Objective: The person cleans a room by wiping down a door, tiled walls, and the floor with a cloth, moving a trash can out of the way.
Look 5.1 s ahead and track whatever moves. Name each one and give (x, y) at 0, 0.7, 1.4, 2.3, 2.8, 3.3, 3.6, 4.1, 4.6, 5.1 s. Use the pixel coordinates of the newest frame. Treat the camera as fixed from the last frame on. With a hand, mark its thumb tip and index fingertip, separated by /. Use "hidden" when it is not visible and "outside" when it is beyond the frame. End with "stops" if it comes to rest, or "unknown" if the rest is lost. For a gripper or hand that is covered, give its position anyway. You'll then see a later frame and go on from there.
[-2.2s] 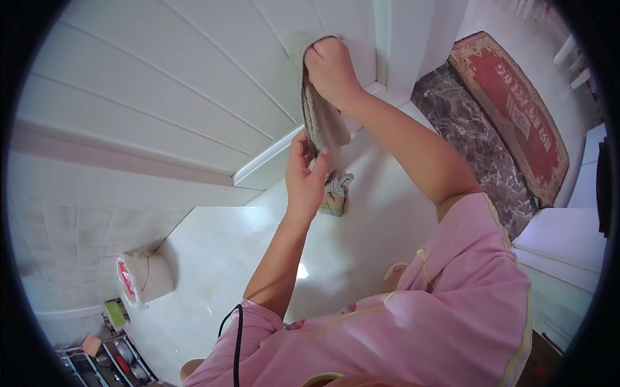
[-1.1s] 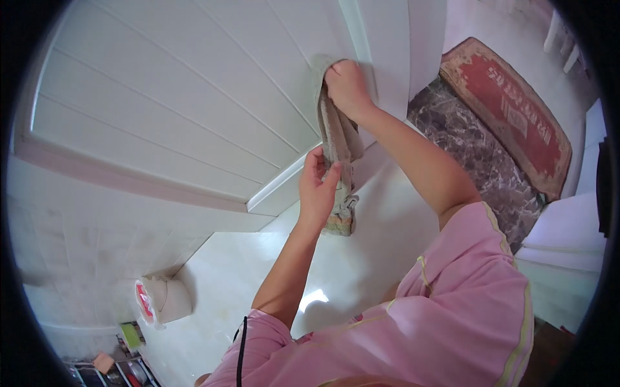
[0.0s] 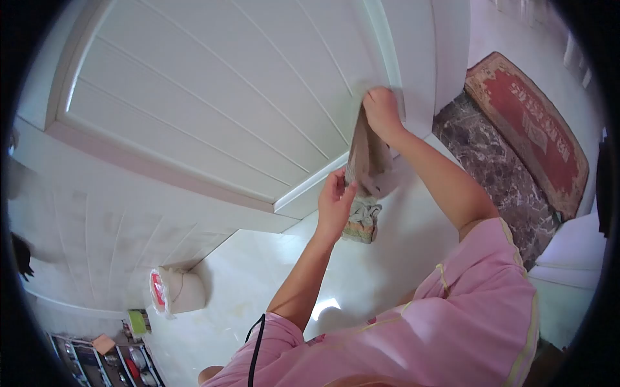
grey cleaning cloth: (368, 160) (244, 96) (293, 138) (377, 162) (328, 185) (291, 207) (300, 201) (271, 211) (223, 206) (254, 226)
white panelled door: (223, 92) (223, 92) (223, 92) (223, 92) (223, 92) (223, 92) (223, 92) (231, 167) (230, 158) (210, 173)
left hand: (354, 183)/(351, 169) (308, 215)/(305, 205) (278, 204)/(269, 191) (324, 243)/(323, 236) (322, 253)/(322, 248) (301, 253)/(300, 248) (241, 246)/(236, 244) (196, 216)/(200, 208) (191, 216)/(203, 204) (191, 218)/(201, 206)
right hand: (362, 95)/(365, 100) (143, 59)/(157, 30) (136, 113)/(130, 102) (384, 156)/(389, 138) (321, 188)/(316, 180) (281, 219)/(281, 220) (288, 210)/(283, 206) (249, 224)/(246, 212) (199, 214)/(203, 200) (244, 233)/(244, 226)

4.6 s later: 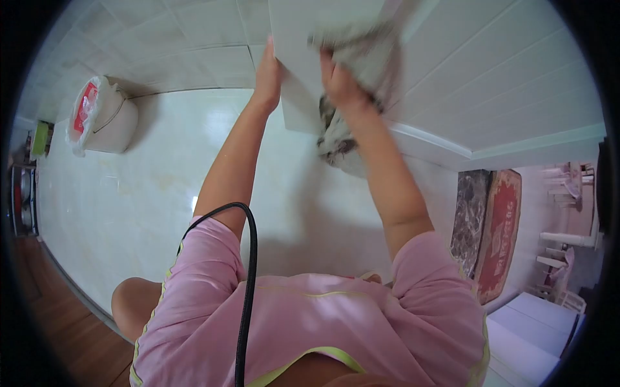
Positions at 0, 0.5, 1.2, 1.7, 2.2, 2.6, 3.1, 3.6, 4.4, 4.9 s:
grey cleaning cloth: (360, 77) (321, 116) (364, 112) hidden hidden hidden hidden hidden hidden hidden
white panelled door: (455, 73) (459, 74) outside hidden hidden hidden hidden hidden hidden hidden
left hand: (269, 37)/(281, 37) (264, 40)/(276, 38) (271, 51)/(270, 43) outside unknown
right hand: (314, 50)/(328, 41) (305, 114)/(304, 104) (337, 97)/(338, 94) unknown

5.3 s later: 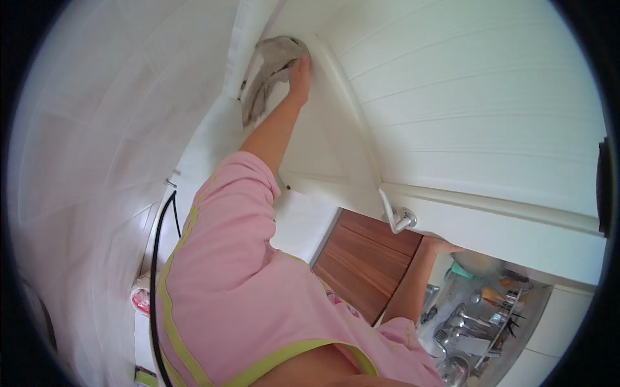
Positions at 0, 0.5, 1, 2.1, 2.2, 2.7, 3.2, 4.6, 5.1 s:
grey cleaning cloth: (271, 68) (303, 150) (291, 133) (273, 158) (267, 149) (265, 147) (252, 131) (261, 136) (260, 132)
white panelled door: (407, 126) (381, 137) (337, 134) (327, 143) (320, 143) (322, 142) (325, 144) (323, 146) (319, 145)
left hand: (303, 56)/(308, 58) (337, 151)/(339, 155) (306, 139)/(308, 138) (291, 165)/(293, 160) (278, 143)/(281, 139) (277, 156)/(281, 155) (267, 116)/(268, 113) (277, 134)/(275, 128) (277, 133)/(274, 128)
right hand: (470, 242)/(470, 220) (467, 232)/(465, 213) (380, 184)/(385, 179) (393, 215)/(401, 210) (380, 215)/(390, 213) (376, 214)/(387, 212) (374, 216)/(385, 212) (374, 213)/(385, 211) (372, 206)/(382, 203)

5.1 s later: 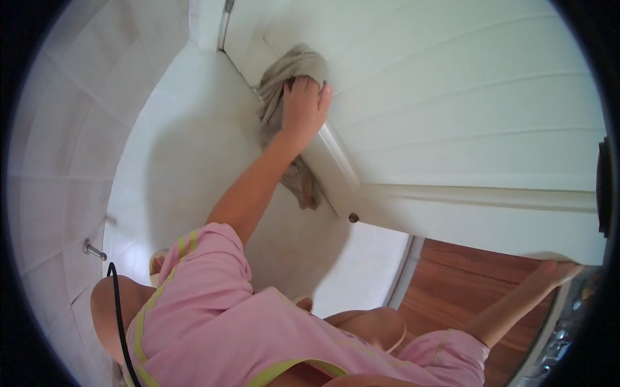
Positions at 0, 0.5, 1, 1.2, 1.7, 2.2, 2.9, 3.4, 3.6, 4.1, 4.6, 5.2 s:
grey cleaning cloth: (281, 92) (281, 82) (285, 80) (280, 89) (284, 85) (278, 103) (276, 108) (281, 49) (272, 57) (273, 42) (273, 80) (325, 177)
white panelled door: (446, 116) (455, 114) (450, 120) (459, 122) (450, 128) (457, 126) (467, 119) (458, 118) (456, 120) (448, 127) (451, 128) (518, 151)
left hand: (329, 90)/(319, 81) (321, 88)/(314, 78) (324, 91)/(318, 81) (318, 99)/(312, 91) (321, 102)/(317, 92) (318, 107)/(314, 97) (318, 110)/(312, 105) (329, 52)/(322, 41) (322, 57)/(314, 50) (319, 58)/(315, 44) (316, 90)/(312, 83) (363, 203)/(354, 194)
right hand: (585, 252)/(584, 239) (583, 260)/(583, 244) (584, 252)/(583, 238) (580, 268)/(579, 253) (579, 266)/(578, 249) (575, 276)/(575, 259) (574, 280)/(574, 264) (573, 278)/(573, 263) (572, 282)/(573, 267) (572, 284)/(573, 269) (572, 284)/(573, 270) (535, 292)/(539, 274)

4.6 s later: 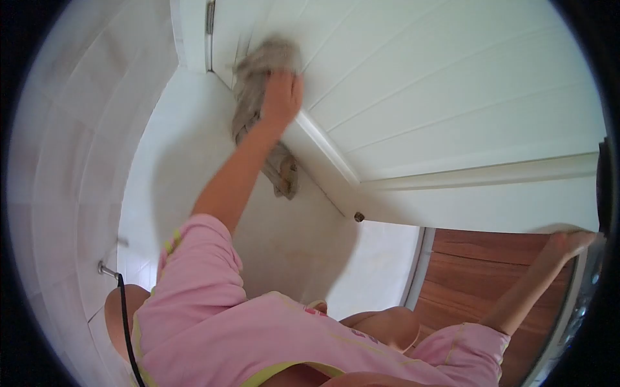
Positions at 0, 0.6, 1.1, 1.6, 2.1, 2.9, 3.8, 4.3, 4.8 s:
grey cleaning cloth: (257, 82) (323, 169) (463, 204) (520, 231) hidden hidden hidden hidden hidden
white panelled door: (436, 97) (486, 82) (518, 49) (489, 27) hidden hidden hidden hidden hidden
left hand: (299, 85)/(295, 79) (365, 190)/(355, 182) (483, 242)/(476, 222) (534, 269)/(524, 253) unknown
right hand: (593, 225)/(591, 211) (558, 246)/(557, 227) (549, 249)/(547, 227) (514, 244)/(504, 230) (592, 251)/(585, 234) unknown

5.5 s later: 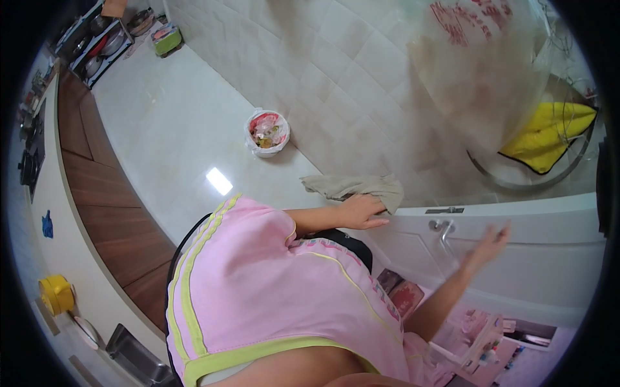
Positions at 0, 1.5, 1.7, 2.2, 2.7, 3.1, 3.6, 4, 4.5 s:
grey cleaning cloth: (358, 188) (386, 188) (392, 192) (421, 194) (380, 215) (311, 210) (250, 162) (264, 149) (330, 129)
left hand: (386, 224)/(379, 213) (389, 220)/(385, 207) (390, 224)/(393, 210) (445, 148)/(463, 180) (337, 201)/(336, 187) (294, 221)/(304, 197) (249, 164)/(256, 164) (258, 133)/(261, 138) (263, 113)/(265, 115)
right hand: (493, 225)/(508, 222) (528, 339)/(546, 325) (481, 219)/(485, 218) (380, 218)/(388, 213) (405, 233)/(401, 218) (340, 211)/(328, 198) (235, 174)/(264, 163) (273, 149)/(284, 149) (322, 128)/(331, 125)

